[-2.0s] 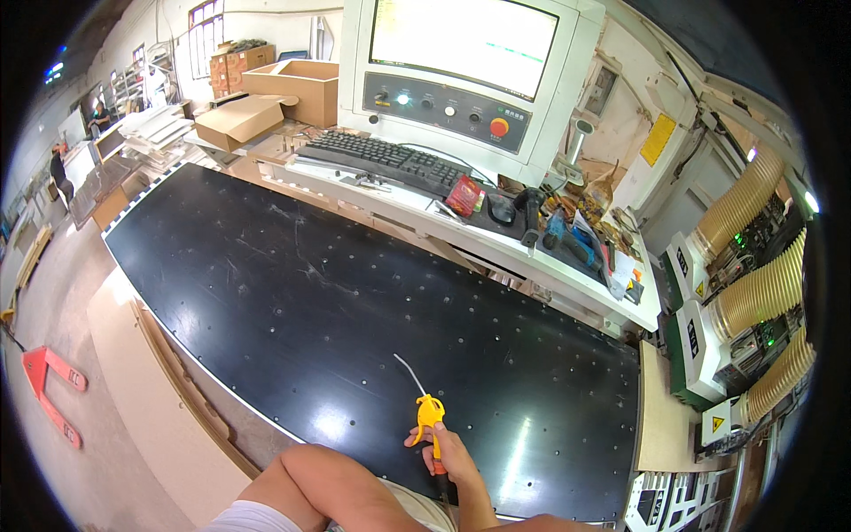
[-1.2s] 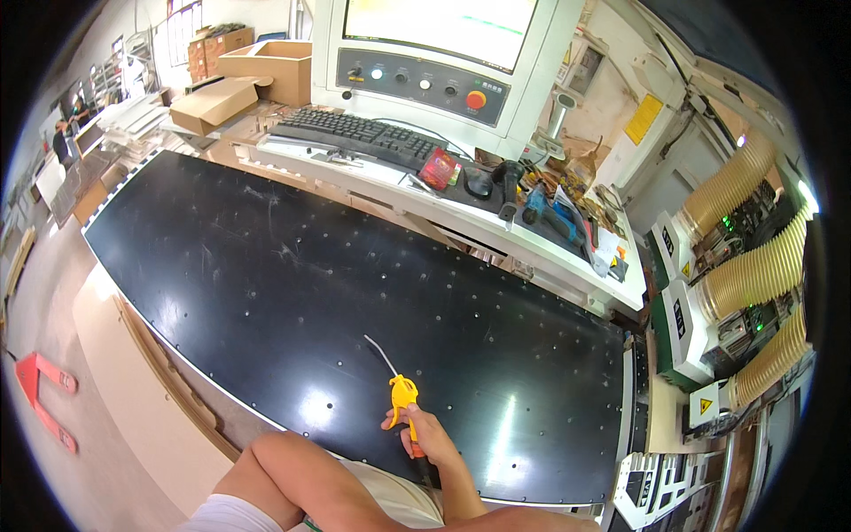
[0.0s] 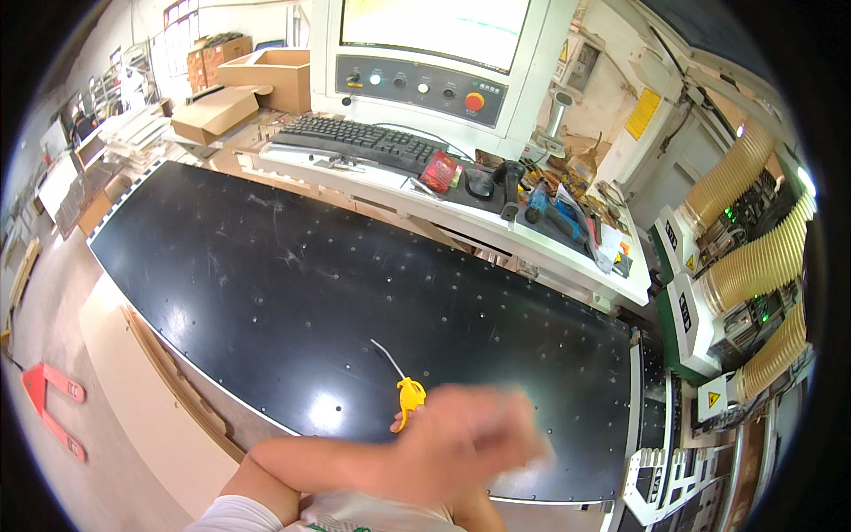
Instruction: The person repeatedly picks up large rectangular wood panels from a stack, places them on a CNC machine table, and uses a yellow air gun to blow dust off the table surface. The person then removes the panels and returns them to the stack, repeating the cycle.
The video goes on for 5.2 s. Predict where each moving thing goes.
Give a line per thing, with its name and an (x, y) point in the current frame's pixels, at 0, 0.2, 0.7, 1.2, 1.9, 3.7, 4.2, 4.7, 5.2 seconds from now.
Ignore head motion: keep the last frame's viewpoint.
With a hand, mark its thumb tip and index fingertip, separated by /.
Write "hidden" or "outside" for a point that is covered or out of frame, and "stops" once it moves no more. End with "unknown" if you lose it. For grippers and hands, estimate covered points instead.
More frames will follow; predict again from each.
yellow air blow gun: (411, 395) (420, 406) (398, 406) (421, 414) (656, 457) (683, 426) (681, 419) (675, 413) (679, 412)
left hand: (508, 441)/(493, 446) (383, 320)/(372, 335) (356, 331)/(349, 349) (357, 337)/(344, 352) (382, 346)/(365, 357) unknown
right hand: (421, 407)/(400, 424) (429, 415)/(404, 435) (389, 439)/(384, 441) (420, 438)/(402, 445) (638, 461)/(623, 470) (674, 429)/(667, 445) (669, 423)/(662, 438) stops

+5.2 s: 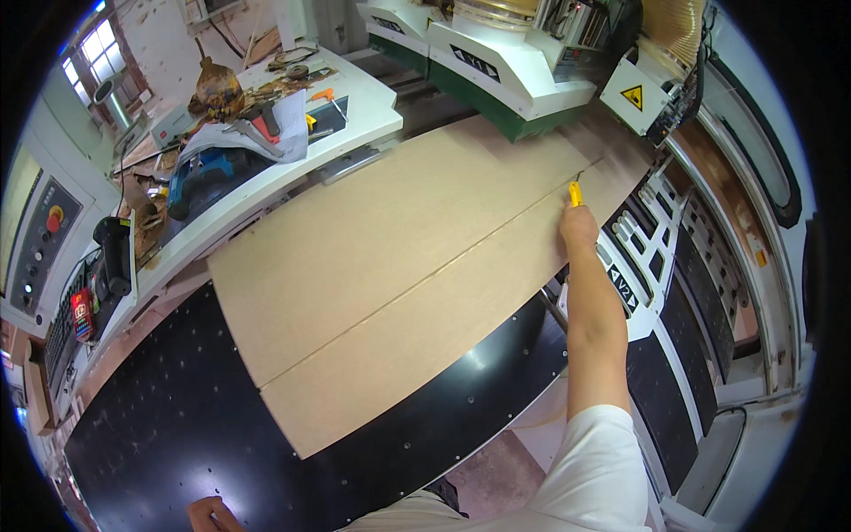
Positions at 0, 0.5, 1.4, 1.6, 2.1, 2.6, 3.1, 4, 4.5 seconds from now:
yellow air blow gun: (574, 194) (576, 193) (575, 200) (577, 218) (558, 395) (497, 428) (434, 455) stops
long wood panel with a lengthwise groove: (419, 253) (419, 253) (323, 313) (313, 316) (226, 355) (176, 396) (190, 421) (225, 511) outside
left hand: (214, 499)/(218, 501) (253, 494)/(254, 495) (259, 488)/(257, 488) (259, 475)/(254, 477) (279, 394)/(272, 381) (261, 383)/(254, 378) (262, 466)/(252, 456) outside outside
right hand: (568, 203)/(579, 214) (570, 202)/(581, 213) (567, 208)/(576, 221) (568, 228)/(574, 243) (535, 384)/(534, 380) (479, 410)/(491, 395) (501, 282)/(528, 277) outside/(484, 520) outside

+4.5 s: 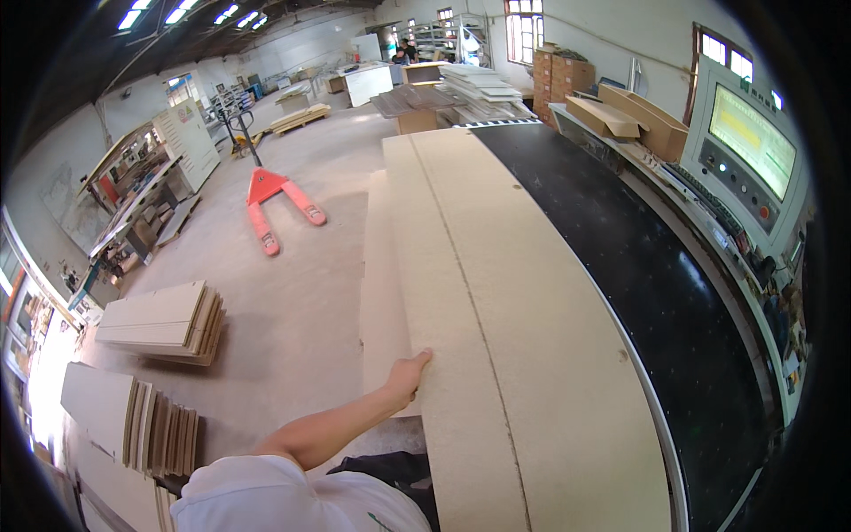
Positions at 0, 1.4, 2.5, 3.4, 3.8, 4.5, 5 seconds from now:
long wood panel with a lengthwise groove: (512, 319) (205, 302) (158, 312) stops
long plain wood panel with hinge holes: (380, 286) (380, 286) (380, 286) (405, 331) (411, 323) (388, 257) (551, 312)
left hand: (430, 350)/(427, 375) (191, 350)/(201, 357) (205, 355)/(206, 362) (377, 393)/(368, 406) (347, 389)/(341, 403) (349, 338)/(352, 355) (406, 312)/(417, 319)
right hand: (624, 513)/(638, 516) (336, 258)/(356, 263) (252, 324)/(255, 324) (468, 409)/(485, 406) (435, 430)/(442, 434) (511, 497)/(518, 506) (640, 462)/(647, 466)

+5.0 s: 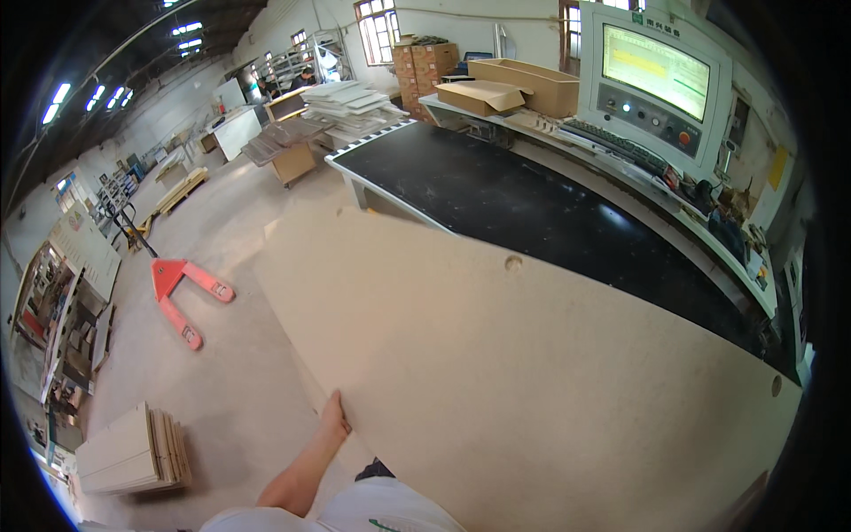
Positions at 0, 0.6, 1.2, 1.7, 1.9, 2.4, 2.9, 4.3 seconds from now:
long plain wood panel with hinge holes: (485, 372) (566, 303) (629, 311) (643, 282) (627, 276) (571, 235) (565, 230) (577, 205)
left hand: (337, 388)/(351, 390) (467, 319)/(469, 336) (496, 259)/(484, 277) (519, 249)/(514, 268) (529, 251)/(529, 270) (544, 256)/(545, 276) (557, 258)/(557, 281) (565, 261)/(563, 283)
right hand: (636, 442)/(644, 438) (722, 372)/(728, 368) (697, 362)/(712, 357) (722, 355)/(731, 351) (708, 306)/(714, 300) (674, 242)/(676, 242) (675, 247)/(677, 247) (654, 326)/(669, 303)

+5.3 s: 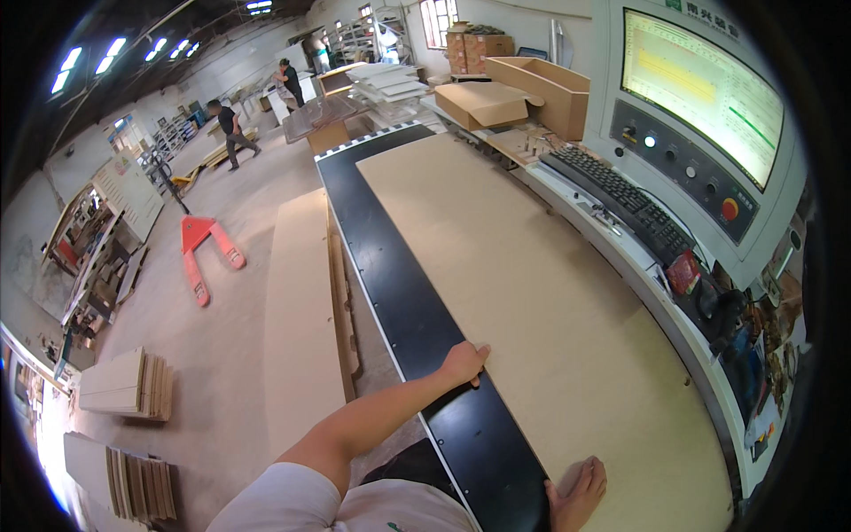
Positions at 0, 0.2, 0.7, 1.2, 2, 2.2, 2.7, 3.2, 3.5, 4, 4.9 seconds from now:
yellow air blow gun: hidden hidden hidden outside outside outside (474, 524) (456, 491) (446, 475) (449, 470) (433, 460)
long plain wood panel with hinge holes: (552, 299) (549, 299) (552, 303) (570, 359) (608, 419) (583, 387) (575, 339) (564, 325) (552, 316) (560, 333) (560, 333)
left hand: (489, 347)/(478, 371) (489, 346)/(477, 372) (488, 347)/(477, 372) (486, 349)/(479, 361) (483, 348)/(478, 357) (489, 354)/(483, 368) (495, 356)/(488, 371) (496, 357)/(493, 370) (497, 365)/(487, 375) stops
right hand: (552, 479)/(592, 459) (551, 479)/(591, 459) (558, 480)/(590, 463) (553, 486)/(585, 473) outside outside outside (458, 505)/(449, 502) (450, 486)/(439, 488) (451, 484)/(440, 486) (453, 470)/(438, 485)

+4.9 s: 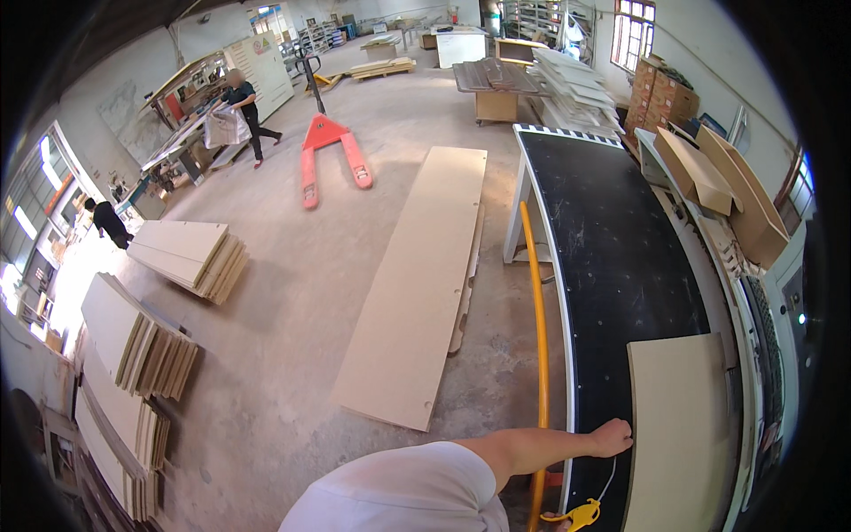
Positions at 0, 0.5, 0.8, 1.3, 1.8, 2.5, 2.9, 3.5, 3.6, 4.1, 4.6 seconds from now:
yellow air blow gun: (582, 513) (589, 516) (574, 516) (529, 527) outside outside outside outside outside (589, 517) (616, 516)
left hand: (628, 441)/(619, 443) (629, 440)/(620, 439) (626, 443)/(615, 441) (627, 444)/(618, 443) (626, 446)/(616, 444) (616, 437)/(601, 434) (624, 423)/(609, 422) (621, 423)/(606, 426) (620, 425)/(605, 427) (631, 441)/(618, 439) (649, 463)/(652, 460)
right hand: (571, 519)/(550, 528) (574, 526)/(559, 518) (562, 531)/(543, 521) outside outside outside outside outside outside (586, 529)/(562, 525) (608, 526)/(590, 515)

